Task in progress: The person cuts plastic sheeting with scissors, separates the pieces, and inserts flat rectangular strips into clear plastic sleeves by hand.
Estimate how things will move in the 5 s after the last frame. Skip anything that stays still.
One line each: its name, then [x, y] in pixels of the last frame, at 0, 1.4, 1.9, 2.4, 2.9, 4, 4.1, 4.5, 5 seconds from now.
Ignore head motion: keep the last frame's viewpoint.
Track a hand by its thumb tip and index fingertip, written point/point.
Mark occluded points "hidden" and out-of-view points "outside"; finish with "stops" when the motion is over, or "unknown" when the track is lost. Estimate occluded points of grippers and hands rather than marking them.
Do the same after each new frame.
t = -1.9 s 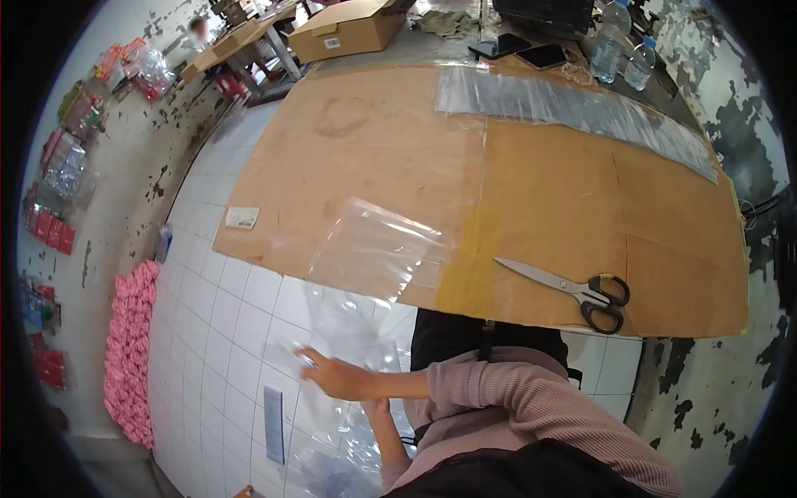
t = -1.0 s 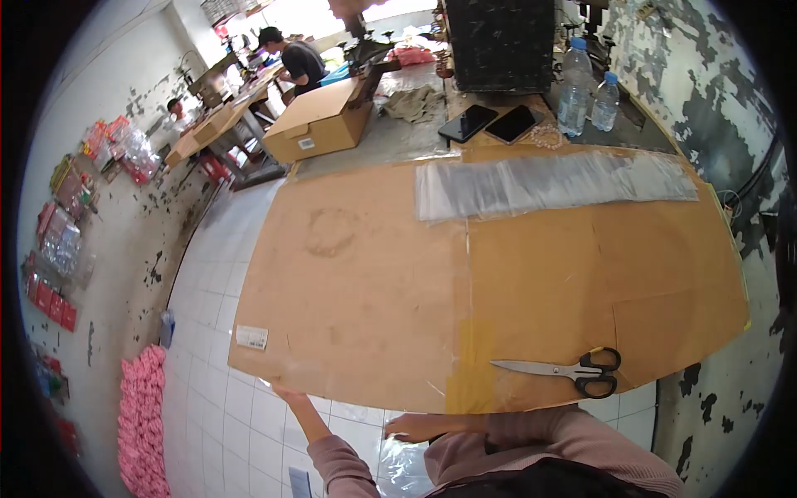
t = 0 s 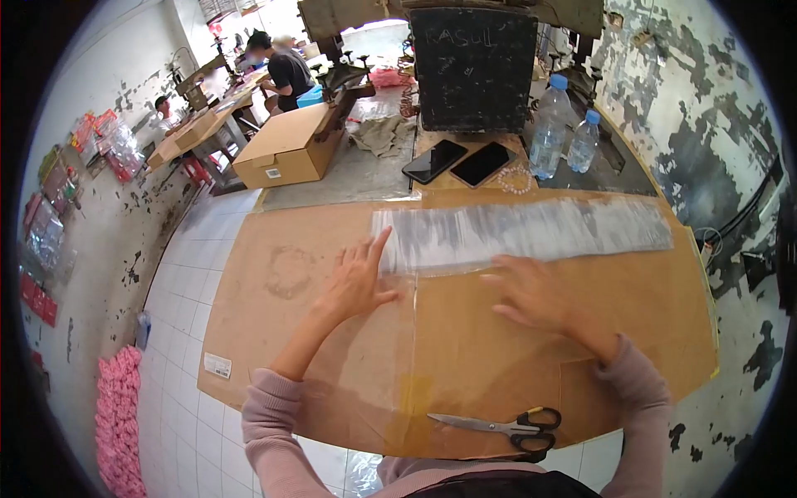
stack of long clear plastic strips: [526, 232] [508, 233] [509, 230] [508, 229] stops
left hand: [394, 289]/[383, 232] [383, 267]/[387, 246] [369, 240]/[366, 212] [375, 225]/[370, 200] [380, 265]/[382, 251] [384, 224]/[376, 219] [378, 222]/[368, 214] [378, 266]/[376, 238] [377, 236]/[374, 231]
right hand: [502, 308]/[493, 277] [420, 239]/[400, 223] [427, 235]/[415, 216] [417, 237]/[415, 210] [406, 253]/[408, 222] [412, 242]/[407, 230] [414, 239]/[410, 229] [430, 216]/[429, 218] [424, 224]/[425, 220]

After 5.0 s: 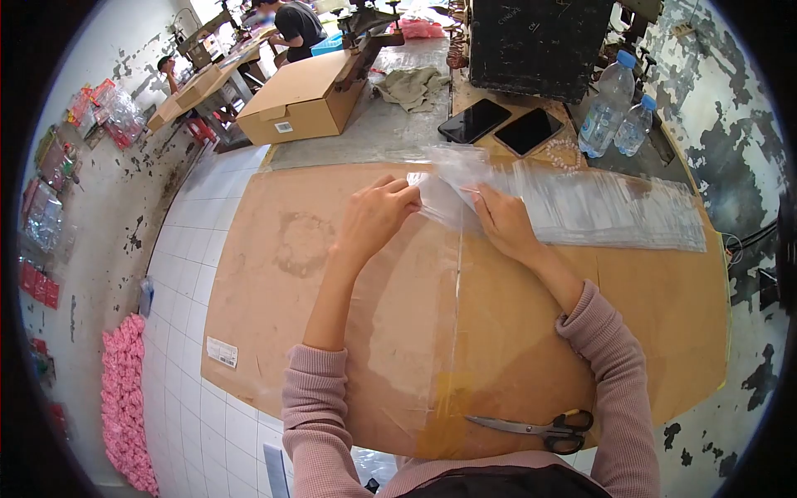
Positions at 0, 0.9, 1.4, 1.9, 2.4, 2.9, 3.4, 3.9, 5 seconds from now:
stack of long clear plastic strips: [563, 207] [565, 204] [580, 207] [536, 246] [511, 253] [499, 259] [509, 204] [494, 190] [527, 254]
left hand: [416, 206]/[412, 201] [393, 176]/[411, 178] [447, 200]/[431, 189] [334, 246]/[338, 218] [298, 240]/[300, 229] [290, 227]/[289, 211] [303, 225]/[302, 205] [300, 205]/[297, 193] [315, 231]/[315, 216]
right hand: [474, 197]/[474, 192] [447, 239]/[432, 207] [404, 357]/[396, 338] [616, 225]/[617, 207] [648, 244]/[657, 227] [683, 243]/[680, 226] [684, 256]/[684, 237] [688, 235]/[686, 227] [682, 256]/[687, 255]

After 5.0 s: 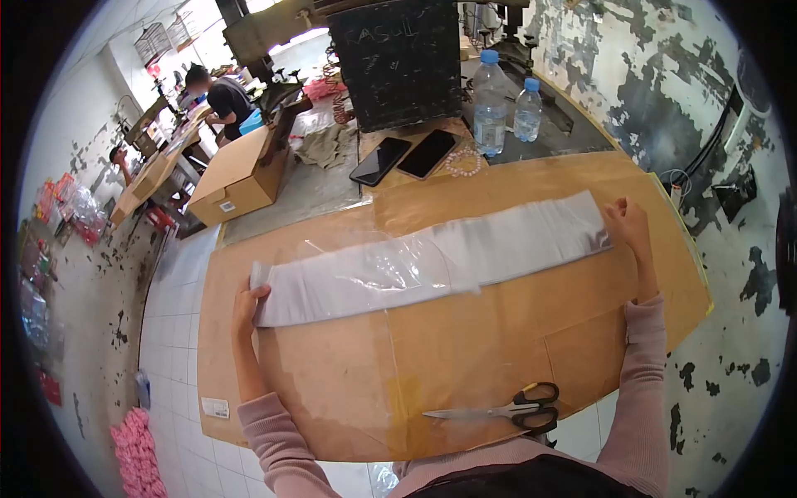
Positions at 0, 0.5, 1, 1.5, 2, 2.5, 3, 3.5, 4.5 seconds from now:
stack of long clear plastic strips: [438, 260] [422, 261] [430, 265] [433, 266] [436, 265] [433, 269] stops
left hand: [267, 288]/[265, 276] [268, 288]/[263, 275] [267, 288]/[266, 278] [265, 289]/[263, 274] [275, 288]/[271, 280] [274, 288]/[269, 277] [271, 281]/[260, 278] [286, 293]/[264, 276] [269, 291]/[262, 278]
right hand: [606, 209]/[614, 206] [465, 420]/[442, 377] [470, 367]/[461, 338] [543, 260]/[541, 251] [584, 212]/[585, 215] [599, 206]/[608, 208] [599, 220]/[594, 215] [595, 229]/[589, 210] [614, 213]/[611, 203]

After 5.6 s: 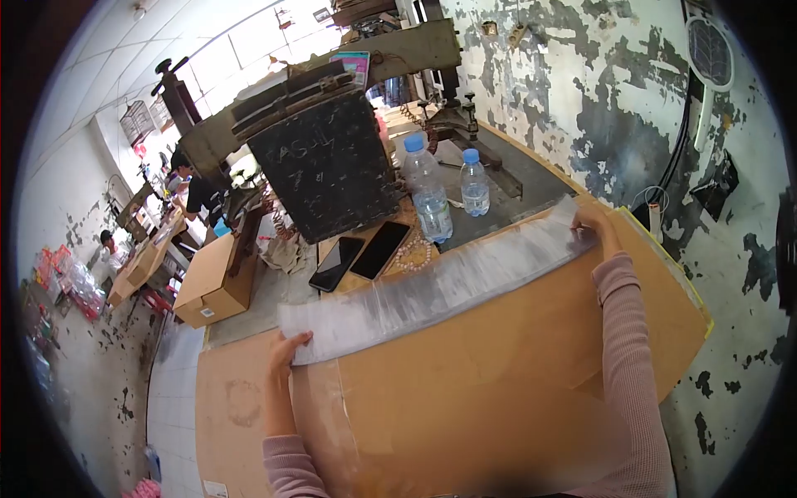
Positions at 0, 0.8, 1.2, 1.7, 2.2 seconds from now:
black-handled scissors: [473, 494] [473, 494] [465, 492] [583, 356] [647, 305]
left hand: [308, 335]/[306, 332] [279, 383]/[271, 368] [298, 486]/[282, 461] outside/[277, 484] [320, 491]/[292, 459]
right hand: [571, 226]/[571, 221] [581, 385]/[581, 367] outside/[463, 480] [595, 361]/[601, 352] [639, 332]/[656, 314]

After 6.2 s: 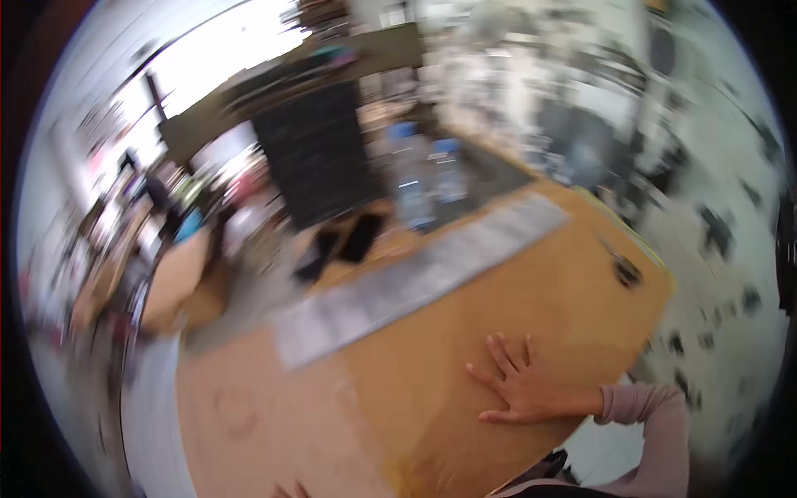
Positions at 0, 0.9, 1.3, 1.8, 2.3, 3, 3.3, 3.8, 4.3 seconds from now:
left hand: outside/[295, 485] outside outside outside outside outside/[235, 490] [212, 474]/[191, 468] [208, 476]/[196, 478] [211, 474]/[196, 477]
right hand: [482, 415]/[475, 364] [409, 417]/[379, 390] [407, 418]/[379, 389] [403, 416]/[379, 387] [348, 465]/[318, 435] [304, 452]/[274, 433] [351, 450]/[319, 426] [353, 454]/[333, 419] [339, 418]/[334, 395]

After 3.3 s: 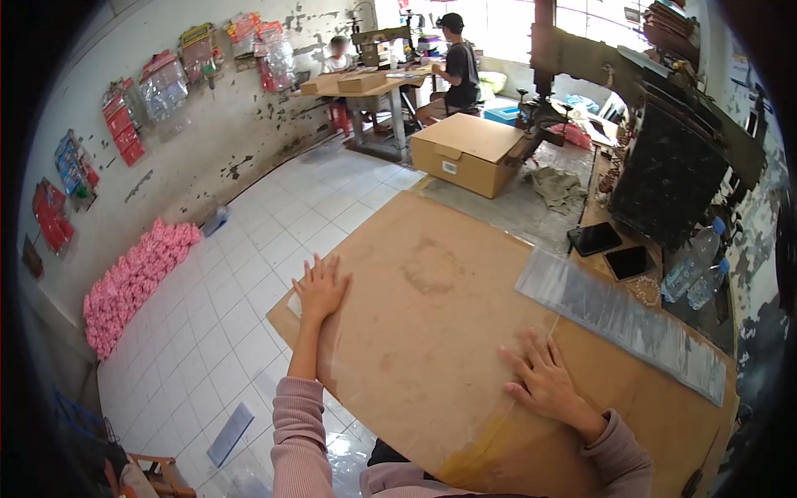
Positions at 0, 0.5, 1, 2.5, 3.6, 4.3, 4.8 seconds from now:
left hand: [348, 277]/[334, 256] [343, 275]/[327, 265] [348, 277]/[329, 265] [333, 269]/[325, 267] [315, 283]/[319, 277] unknown
right hand: [507, 385]/[510, 346] [504, 389]/[518, 352] [524, 356]/[537, 339] [354, 235]/[368, 215] [391, 327]/[423, 338] unknown

